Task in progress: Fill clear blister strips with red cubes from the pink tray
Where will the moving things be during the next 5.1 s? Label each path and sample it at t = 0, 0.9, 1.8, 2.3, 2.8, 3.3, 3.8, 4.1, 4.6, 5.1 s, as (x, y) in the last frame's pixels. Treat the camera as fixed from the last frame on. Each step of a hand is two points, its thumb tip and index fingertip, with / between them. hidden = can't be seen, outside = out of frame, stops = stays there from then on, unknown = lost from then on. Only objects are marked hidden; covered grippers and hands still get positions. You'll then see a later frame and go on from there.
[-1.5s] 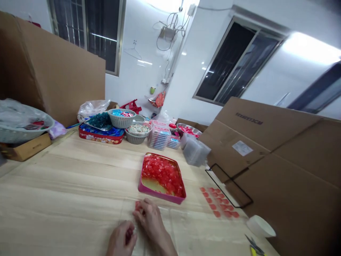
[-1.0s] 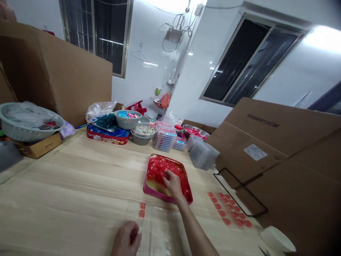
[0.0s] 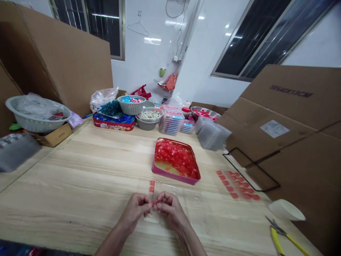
clear blister strip: (147, 195) (147, 195) (147, 195) (147, 195) (147, 195) (147, 195) (147, 195) (147, 195) (147, 196) (131, 189)
red cube: (155, 205) (148, 200) stops
red cube: hidden hidden hidden (178, 163) (157, 195) (150, 203) (153, 206) (149, 211) (140, 207) (132, 203)
left hand: (152, 203)/(152, 208) (146, 193)/(148, 196) (148, 195)/(150, 198) (148, 197)/(149, 196) (155, 197)/(155, 199) (150, 203)/(150, 201) (146, 204)/(146, 201) (143, 203)/(146, 203) (157, 212)/(155, 190) (184, 230)/(182, 198)
right hand: (155, 206)/(158, 202) (170, 168)/(170, 167) (163, 188)/(160, 191) (178, 166)/(177, 164) (157, 199)/(158, 193) (152, 205)/(150, 203) (151, 209)/(151, 211) (152, 212)/(149, 216) (176, 167)/(172, 165) (178, 167)/(174, 164)

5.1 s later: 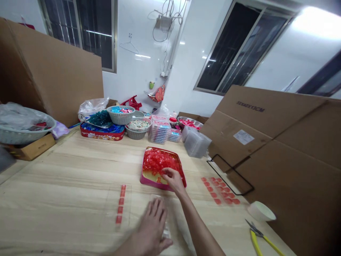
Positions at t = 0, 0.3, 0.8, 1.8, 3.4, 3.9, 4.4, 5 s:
clear blister strip: (160, 217) (153, 229) (144, 223) (139, 225) stops
red cube: (161, 173) (156, 201) (143, 201) stops
red cube: hidden hidden hidden hidden hidden (148, 207) (143, 217) hidden
left hand: (170, 244)/(168, 209) (154, 249)/(155, 212) (141, 252)/(145, 215) (143, 250)/(144, 222) (138, 249)/(142, 224) (148, 206)/(146, 211) (139, 217)/(143, 217) (142, 217)/(145, 223)
right hand: (164, 177)/(161, 173) (159, 202)/(156, 201) (162, 182)/(158, 182) (147, 208)/(143, 211) (156, 173)/(155, 173) (148, 209)/(148, 208) (147, 220)/(139, 221) (167, 176)/(163, 169)

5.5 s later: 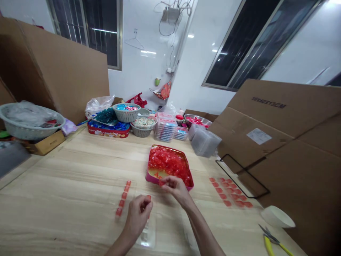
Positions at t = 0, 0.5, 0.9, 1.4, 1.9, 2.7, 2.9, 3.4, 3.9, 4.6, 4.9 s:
bunch of red cubes: (161, 182) (152, 210) (152, 213) (151, 216) (147, 219) (139, 215) (142, 216) (145, 225) (137, 221) (128, 215) (128, 215)
left hand: (152, 202)/(152, 207) (153, 203)/(151, 209) (152, 212)/(147, 209) (153, 213)/(149, 209) (152, 217)/(147, 215) (134, 202)/(140, 206) (138, 205)/(142, 206) (144, 224)/(143, 215) (146, 216)/(149, 206) (151, 227)/(148, 196) (145, 211)/(149, 203)
right hand: (161, 185)/(160, 182) (154, 211)/(153, 203) (156, 211)/(158, 207) (154, 215)/(154, 210) (150, 219)/(150, 215) (145, 221)/(140, 213) (143, 219)/(139, 214) (147, 226)/(147, 227) (148, 230)/(148, 234) (167, 170)/(164, 171) (155, 208)/(152, 209)

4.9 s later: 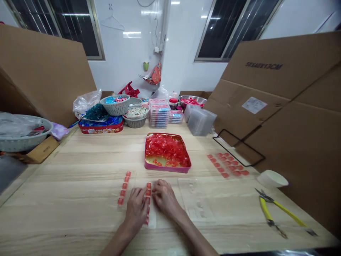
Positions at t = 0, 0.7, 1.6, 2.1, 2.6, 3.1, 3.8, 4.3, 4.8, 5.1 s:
clear blister strip: (194, 199) (194, 199) (194, 199) (194, 199) (177, 198) (160, 203) (150, 208) stops
bunch of red cubes: hidden hidden hidden hidden hidden (170, 181) (154, 201) (154, 204) (154, 204) (152, 206)
left hand: (147, 198)/(150, 190) (147, 198)/(153, 197) (147, 199)/(152, 196) (148, 200)/(151, 192) (178, 214)/(178, 196) (164, 221)/(165, 210) (155, 195)/(154, 194) (156, 204)/(157, 198) (155, 204)/(153, 197) (152, 207)/(152, 200)
right hand: (156, 193)/(153, 195) (153, 191)/(152, 192) (154, 192)/(152, 193) (161, 175)/(157, 177) (160, 161)/(157, 160) (170, 181)/(169, 176) (157, 194)/(158, 196) (155, 203)/(156, 207) (157, 201)/(158, 209) (155, 205)/(155, 213)

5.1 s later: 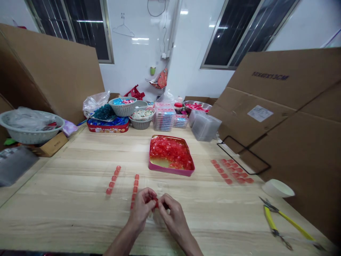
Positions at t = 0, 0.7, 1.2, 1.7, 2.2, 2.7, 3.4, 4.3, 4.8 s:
bunch of red cubes: (156, 203) (154, 208) (153, 203) (152, 203) (154, 201) (159, 206) (162, 213) (160, 190) (160, 184)
left hand: (156, 204)/(156, 198) (160, 202)/(157, 198) (161, 196)/(159, 195) (153, 187)/(155, 192) (146, 182)/(154, 189) (160, 208)/(162, 200) (165, 221)/(164, 210) (156, 192)/(158, 194) (157, 185)/(159, 187)
right hand: (159, 203)/(159, 211) (157, 205)/(156, 199) (159, 199)/(159, 194) (163, 185)/(162, 187) (159, 195)/(155, 195) (163, 206)/(163, 208) (162, 210)/(167, 212) (164, 190)/(165, 192) (166, 186)/(163, 186)

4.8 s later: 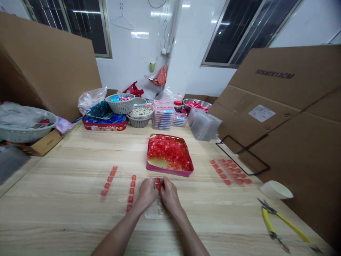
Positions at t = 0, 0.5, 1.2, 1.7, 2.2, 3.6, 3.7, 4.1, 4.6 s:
red cube: hidden hidden hidden hidden hidden hidden hidden (164, 165) (161, 179)
left hand: (154, 186)/(157, 188) (153, 187)/(156, 187) (151, 187)/(155, 190) (151, 189)/(154, 191) (147, 190)/(152, 192) (150, 193)/(154, 193) (151, 193)/(155, 194) (151, 194)/(155, 196) (156, 186)/(158, 182)
right hand: (164, 187)/(160, 187) (160, 178)/(155, 181) (158, 179)/(154, 182) (157, 180)/(153, 184) (172, 166)/(169, 165) (159, 195)/(159, 200) (159, 195)/(159, 200) (168, 165)/(164, 164) (161, 179)/(162, 178)

